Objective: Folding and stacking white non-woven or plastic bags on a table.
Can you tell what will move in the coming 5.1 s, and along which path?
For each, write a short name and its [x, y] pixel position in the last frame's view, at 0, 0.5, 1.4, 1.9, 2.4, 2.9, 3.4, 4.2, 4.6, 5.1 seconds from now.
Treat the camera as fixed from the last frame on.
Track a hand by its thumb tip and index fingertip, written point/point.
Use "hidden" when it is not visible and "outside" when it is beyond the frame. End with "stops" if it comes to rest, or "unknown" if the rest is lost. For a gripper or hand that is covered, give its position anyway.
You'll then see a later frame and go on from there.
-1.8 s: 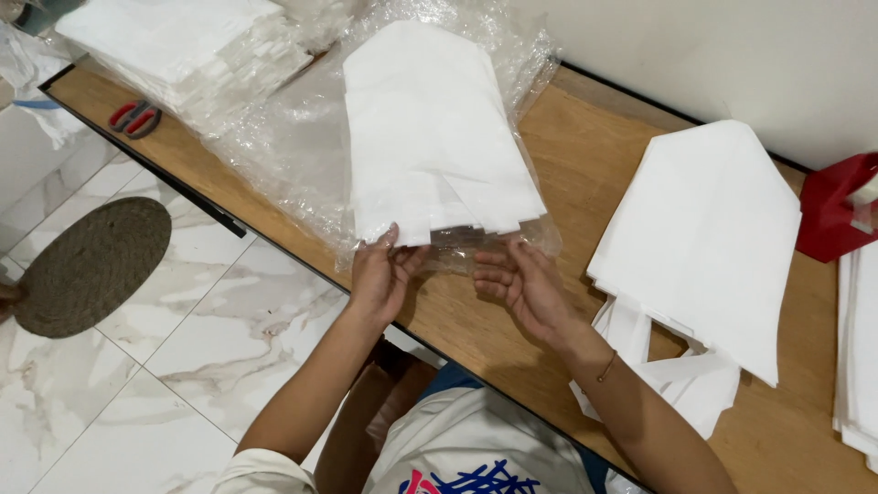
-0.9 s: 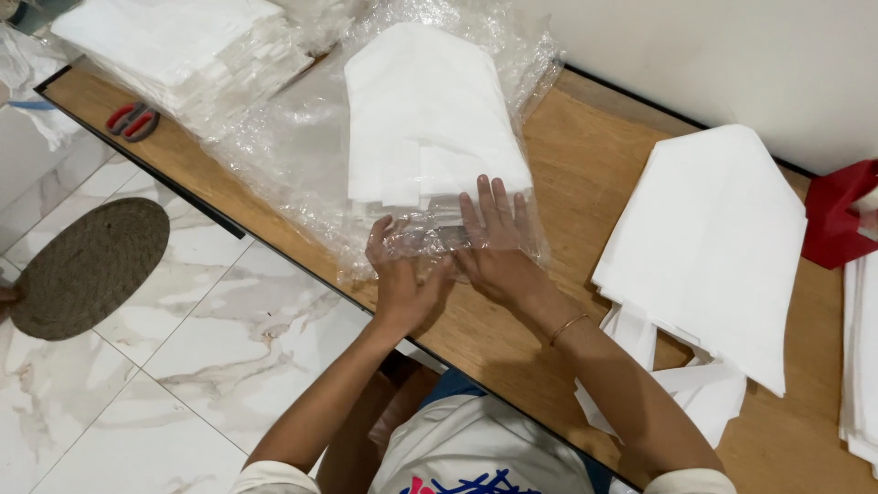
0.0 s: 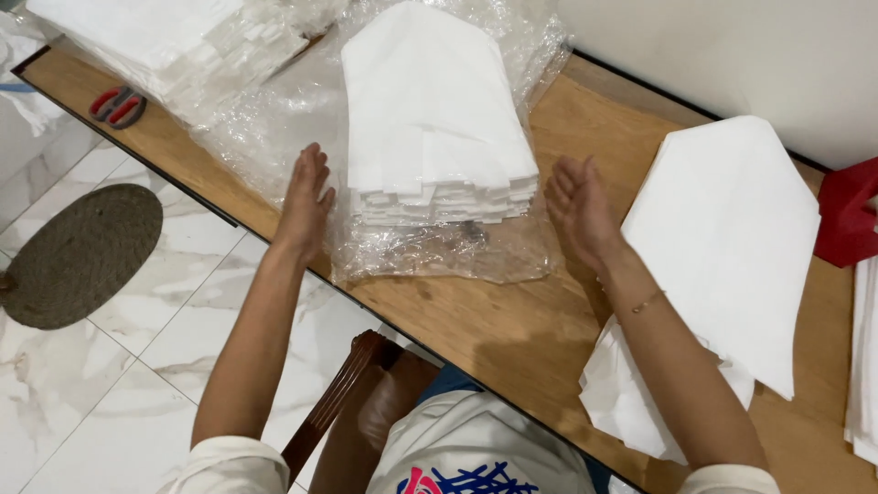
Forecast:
left hand: [305, 154]/[315, 145] [338, 142]/[339, 143] outside/[352, 30] [352, 10]/[356, 38] [347, 113]/[351, 135] [335, 106]/[334, 114] [322, 155]/[312, 140] [663, 251]/[638, 220] [635, 248]/[622, 235] [638, 243]/[630, 225]
right hand: [595, 154]/[559, 151] [543, 159]/[501, 154] [514, 35]/[505, 53] [535, 43]/[513, 65] [515, 103]/[509, 113] [523, 121]/[518, 128] [542, 204]/[549, 169] [799, 317]/[815, 311] [766, 327]/[794, 323] [816, 331]/[833, 319]

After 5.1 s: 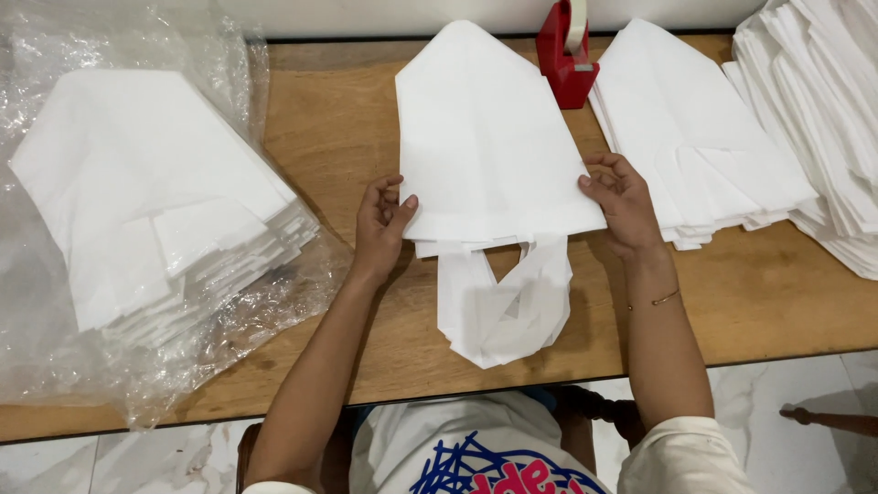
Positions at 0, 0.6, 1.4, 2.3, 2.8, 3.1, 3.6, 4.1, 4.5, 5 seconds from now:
small bunch of white non-woven bags: [488, 144] [491, 124] [526, 91] [490, 133] [525, 53] [440, 60] [457, 169] [454, 163] [439, 161] [452, 170]
left hand: [412, 196]/[402, 181] [451, 236]/[401, 168] [435, 108]/[431, 95] [450, 152]/[452, 142] [535, 216]/[508, 149] [489, 156]/[536, 132] [489, 234]/[526, 218] [506, 217]/[521, 161] [504, 211]/[511, 143] [482, 183]/[480, 157]
right hand: [579, 179]/[587, 160] [597, 186]/[590, 155] [595, 150]/[656, 40] [568, 174]/[560, 133] [626, 103]/[646, 78] [560, 103]/[581, 78] [569, 107]/[583, 93] [548, 135]/[541, 113] [535, 219]/[519, 169] [553, 177]/[531, 163]

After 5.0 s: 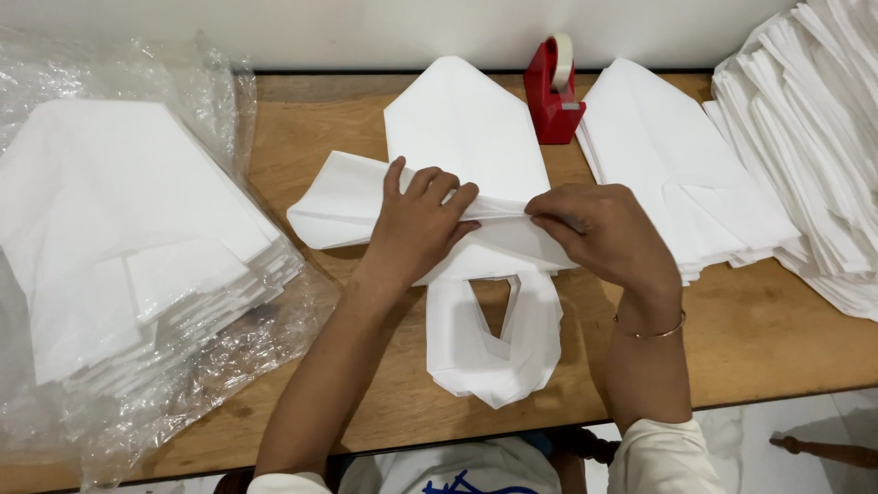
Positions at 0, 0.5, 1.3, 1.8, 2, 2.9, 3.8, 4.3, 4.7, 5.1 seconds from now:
stack of white bags in a clear plastic sleeve: [133, 247] [133, 247] [133, 247] [133, 247] [133, 247] [133, 247] [133, 247] [108, 241] [96, 252] [91, 256]
small bunch of white non-woven bags: [442, 209] [463, 209] [469, 209] [457, 186] [451, 180] [439, 191] [426, 245] [367, 389] [296, 416] [222, 374]
left hand: [472, 223]/[470, 198] [437, 211]/[434, 203] [429, 216]/[448, 206] [385, 188]/[391, 182] [359, 181]/[374, 166] [386, 188]/[395, 181] [288, 375]/[269, 313] [83, 321]/[99, 309] [98, 290]/[102, 307] [123, 317]/[127, 303]
right hand: [543, 222]/[521, 208] [571, 212]/[575, 174] [534, 214]/[526, 195] [579, 197]/[563, 180] [584, 186]/[583, 177] [535, 214]/[514, 191] [473, 266]/[459, 229] [465, 414]/[441, 385] [345, 424]/[310, 387] [220, 374]/[190, 323]

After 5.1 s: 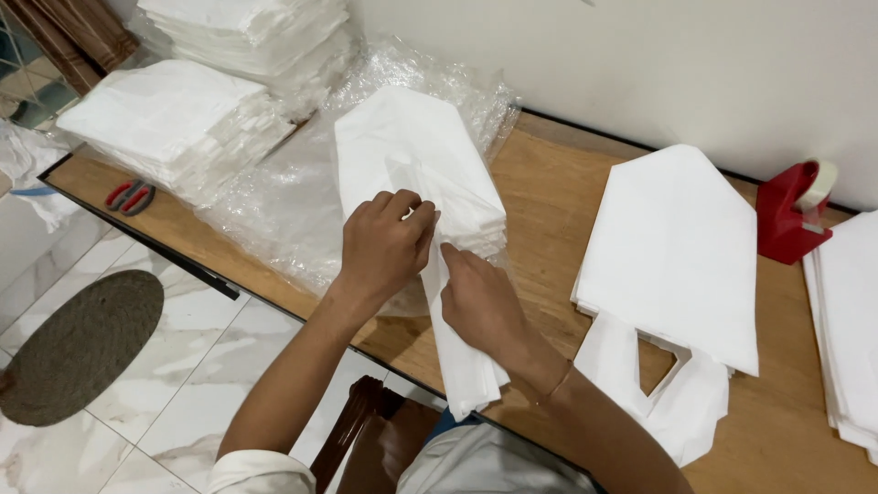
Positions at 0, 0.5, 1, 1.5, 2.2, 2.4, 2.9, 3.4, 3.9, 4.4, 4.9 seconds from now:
stack of white bags in a clear plastic sleeve: [416, 178] [411, 180] [412, 180] [413, 182] [411, 181] [411, 180] [410, 184] [412, 188] [409, 184] [413, 187] [398, 183]
small bunch of white non-woven bags: [450, 288] [444, 288] [437, 291] [446, 292] [429, 265] [430, 224] [417, 219] [412, 186] [406, 177] [408, 168] [394, 164]
left hand: [424, 220]/[429, 213] [412, 257]/[434, 218] [381, 272]/[407, 254] [361, 287]/[397, 262] [417, 250]/[429, 246] [419, 258]/[432, 251] [422, 278]/[429, 273] [431, 290]/[433, 282] [424, 284]/[429, 281] [356, 298]/[347, 275] [302, 277]/[301, 267]
right hand: [454, 286]/[447, 245] [471, 277]/[472, 245] [496, 264]/[491, 255] [515, 279]/[523, 252] [498, 323]/[499, 292] [509, 266]/[499, 251] [477, 280]/[480, 273] [449, 250]/[451, 254] [427, 293]/[422, 266] [421, 277]/[420, 247] [412, 289]/[412, 256]

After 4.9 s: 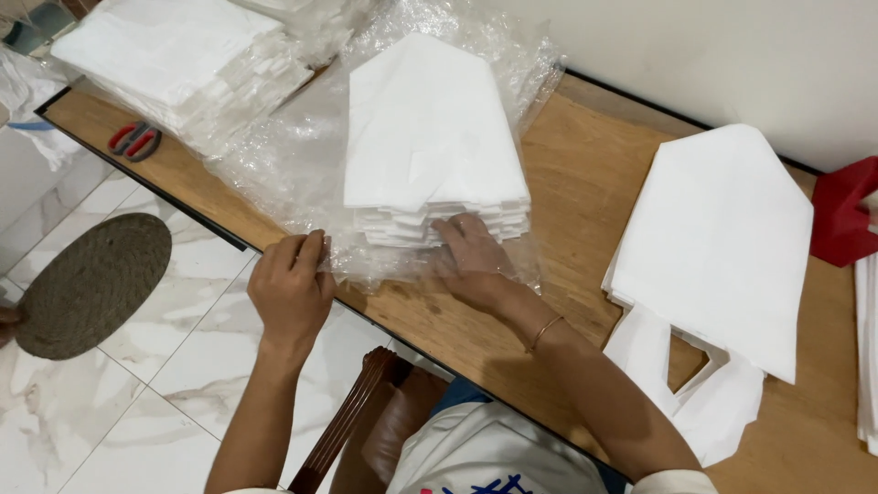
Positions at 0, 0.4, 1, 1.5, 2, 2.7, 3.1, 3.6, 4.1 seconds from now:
left hand: [322, 245]/[322, 234] [367, 279]/[351, 217] [332, 141]/[340, 144] [333, 66]/[334, 90] [344, 88]/[337, 102] [436, 298]/[437, 250] [423, 247]/[425, 247] [413, 242]/[420, 235] [398, 251]/[400, 238]
right hand: [436, 263]/[438, 228] [502, 320]/[478, 301] [545, 156]/[519, 151] [535, 72]/[511, 88] [542, 87]/[524, 99] [487, 322]/[484, 308] [424, 277]/[433, 272] [428, 271]/[432, 259] [429, 240]/[425, 216]

